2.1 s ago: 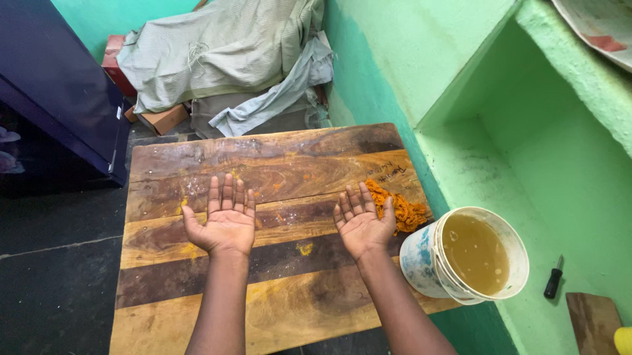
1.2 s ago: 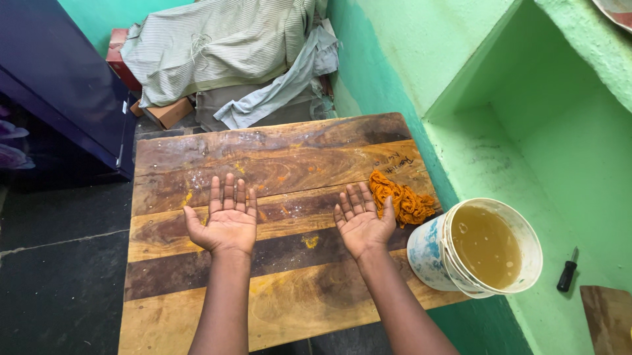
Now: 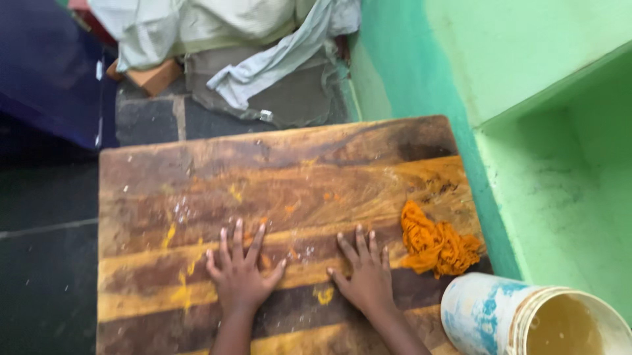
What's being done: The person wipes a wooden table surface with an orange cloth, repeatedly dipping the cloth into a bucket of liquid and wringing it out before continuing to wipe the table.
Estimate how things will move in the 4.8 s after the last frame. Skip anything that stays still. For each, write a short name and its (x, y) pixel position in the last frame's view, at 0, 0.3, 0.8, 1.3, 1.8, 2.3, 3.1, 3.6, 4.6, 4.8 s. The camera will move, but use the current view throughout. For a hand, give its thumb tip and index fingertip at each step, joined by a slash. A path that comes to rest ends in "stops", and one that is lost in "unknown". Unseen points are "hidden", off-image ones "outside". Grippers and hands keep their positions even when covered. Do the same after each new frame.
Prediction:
orange cloth: (437, 245) (438, 238) (330, 222) (352, 166) (387, 179) (327, 149) (417, 139) (299, 208) (300, 201) (302, 201)
left hand: (281, 264)/(260, 226) (279, 269)/(258, 232) (273, 263)/(256, 230) (272, 260)/(256, 226) (269, 255)/(257, 227) (270, 260)/(259, 229) (272, 260)/(260, 228) (273, 261)/(262, 229) (163, 244)/(129, 217) (162, 243)/(129, 216)
right hand: (332, 268)/(342, 233) (410, 224)/(432, 213) (315, 246)/(318, 227) (338, 156)/(371, 140) (388, 175)/(405, 161) (313, 153)/(323, 136) (409, 125)/(426, 117) (288, 208)/(299, 181) (290, 199)/(297, 177) (294, 197)/(304, 174)

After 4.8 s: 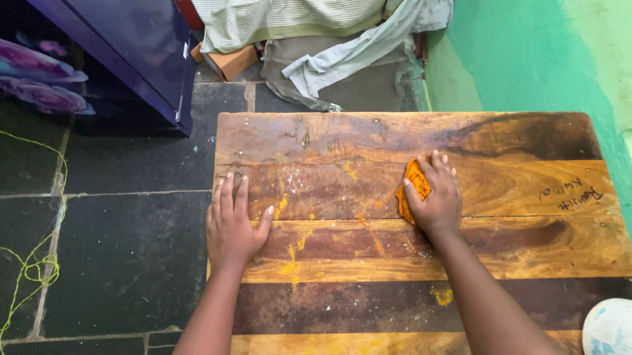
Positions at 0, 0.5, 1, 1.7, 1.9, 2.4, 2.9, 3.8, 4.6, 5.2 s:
orange cloth: (417, 188) (330, 155) (476, 191) (366, 227) (462, 206) (312, 248) (409, 147) (413, 193) (240, 214) (254, 206)
left hand: (268, 211)/(242, 178) (264, 209)/(245, 179) (259, 209)/(242, 180) (245, 207)/(234, 181) (246, 208)/(232, 180) (243, 202)/(229, 175) (248, 203)/(234, 175) (260, 210)/(216, 174) (263, 209)/(220, 172) (260, 200)/(251, 182)
right hand: (407, 183)/(419, 160) (315, 160)/(332, 130) (466, 178)/(489, 159) (356, 232)/(358, 216) (451, 186)/(470, 167) (300, 244)/(304, 213) (401, 136)/(418, 121) (408, 176)/(420, 156) (326, 188)/(313, 167) (411, 200)/(428, 178)

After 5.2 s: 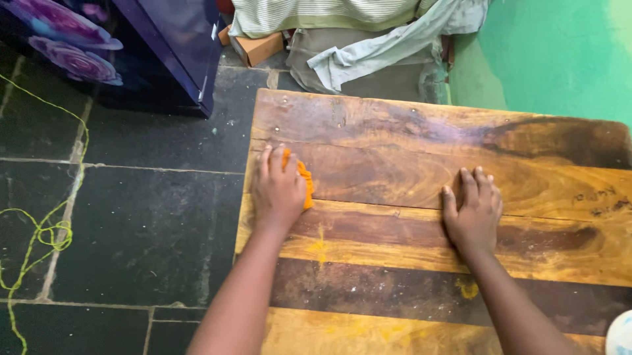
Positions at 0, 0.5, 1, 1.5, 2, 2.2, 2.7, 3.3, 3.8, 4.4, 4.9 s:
orange cloth: (293, 179) (306, 216) (303, 167) (305, 192) (306, 167) (298, 156) (287, 269) (291, 203) (368, 292) (368, 295) (397, 258)
left hand: (299, 174)/(293, 155) (325, 237)/(310, 202) (282, 187)/(276, 157) (275, 191)/(281, 161) (316, 151)/(301, 120) (301, 137)/(292, 113) (283, 259)/(285, 226) (283, 191)/(285, 166) (367, 280)/(375, 248) (361, 281)/(367, 245) (394, 245)/(375, 217)
right hand: (447, 188)/(466, 168) (444, 188)/(463, 167) (444, 186)/(463, 166) (445, 187)/(465, 167) (440, 185)/(460, 164) (442, 185)/(461, 163) (436, 188)/(458, 166) (435, 184)/(459, 163) (434, 187)/(459, 167) (526, 309)/(550, 291) (528, 307)/(556, 289)

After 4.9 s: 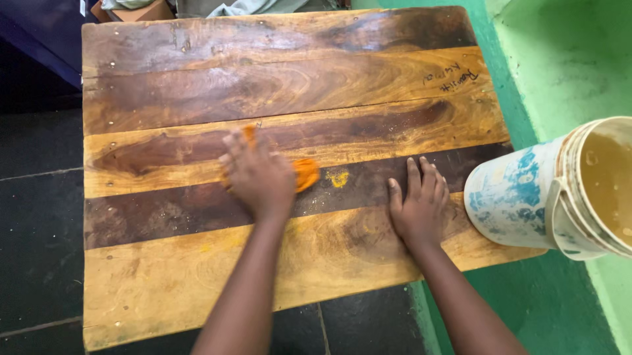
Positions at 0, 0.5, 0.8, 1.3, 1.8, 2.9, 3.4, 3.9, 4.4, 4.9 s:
orange cloth: (278, 168) (302, 220) (130, 212) (322, 169) (377, 129) (416, 136) (413, 135) (415, 132) (412, 128) (382, 156)
white plastic bucket with blue marks: (555, 192) (555, 192) (555, 192) (555, 192) (555, 192) (555, 192) (555, 192) (507, 177) (493, 166) (477, 152)
left hand: (269, 155)/(248, 133) (303, 216)/(301, 192) (125, 202)/(94, 187) (338, 161)/(321, 140) (394, 122)/(385, 89) (424, 140)/(422, 110) (420, 139)/(418, 109) (418, 133)/(419, 108) (416, 125)/(416, 105) (386, 153)/(379, 126)
right hand: (392, 179)/(412, 158) (392, 177)/(407, 156) (388, 177)/(406, 156) (389, 175)/(406, 154) (380, 181)/(398, 160) (443, 244)/(436, 230) (512, 214)/(501, 204) (510, 172)/(497, 163) (509, 157)/(494, 148) (498, 142)/(480, 134)

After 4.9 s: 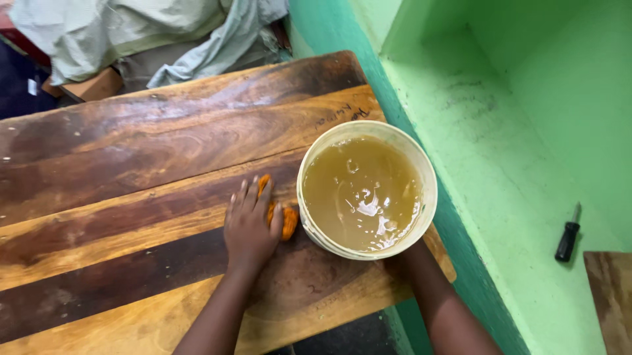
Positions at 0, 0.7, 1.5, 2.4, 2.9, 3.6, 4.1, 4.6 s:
orange cloth: (275, 210) (268, 261) hidden (181, 162) (295, 177) (310, 212) (310, 213) (299, 209)
white plastic bucket with blue marks: (366, 191) (295, 196) (279, 187) stops
left hand: (278, 206)/(268, 181) (253, 241)/(237, 215) (256, 244)/(237, 215) (152, 166)/(169, 144) (285, 165)/(279, 155) (290, 202)/(285, 196) (299, 211)/(295, 203) (289, 180)/(286, 160)
right hand: (390, 177)/(375, 170) (320, 170)/(304, 170) (339, 142)/(328, 126) (295, 173)/(292, 151) (295, 171)/(288, 131) (306, 186)/(301, 165) (314, 185)/(318, 181) (301, 180)/(305, 173)

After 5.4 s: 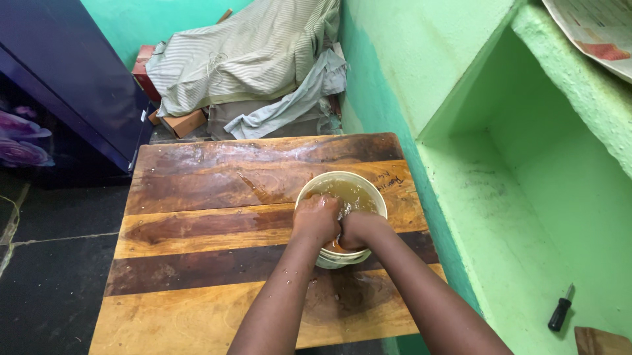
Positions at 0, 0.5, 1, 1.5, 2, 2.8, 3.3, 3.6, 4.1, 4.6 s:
orange cloth: (340, 241) (345, 228) (350, 212) (345, 227) (369, 177) (349, 192) (347, 197) (350, 199) (341, 198) (351, 193)
left hand: (330, 224)/(335, 214) (348, 196)/(337, 178) (347, 189)/(335, 169) (342, 183)/(333, 170) (353, 192)/(335, 162) (341, 210)/(334, 184) (345, 208)/(335, 188) (329, 207)/(333, 188) (337, 210)/(336, 172) (327, 225)/(353, 187)
right hand: (346, 243)/(346, 236) (351, 204)/(340, 189) (326, 237)/(323, 225) (353, 225)/(344, 209) (379, 177)/(365, 163) (343, 205)/(353, 172) (338, 224)/(348, 181) (343, 220)/(353, 188) (343, 217)/(356, 177) (347, 205)/(358, 184)

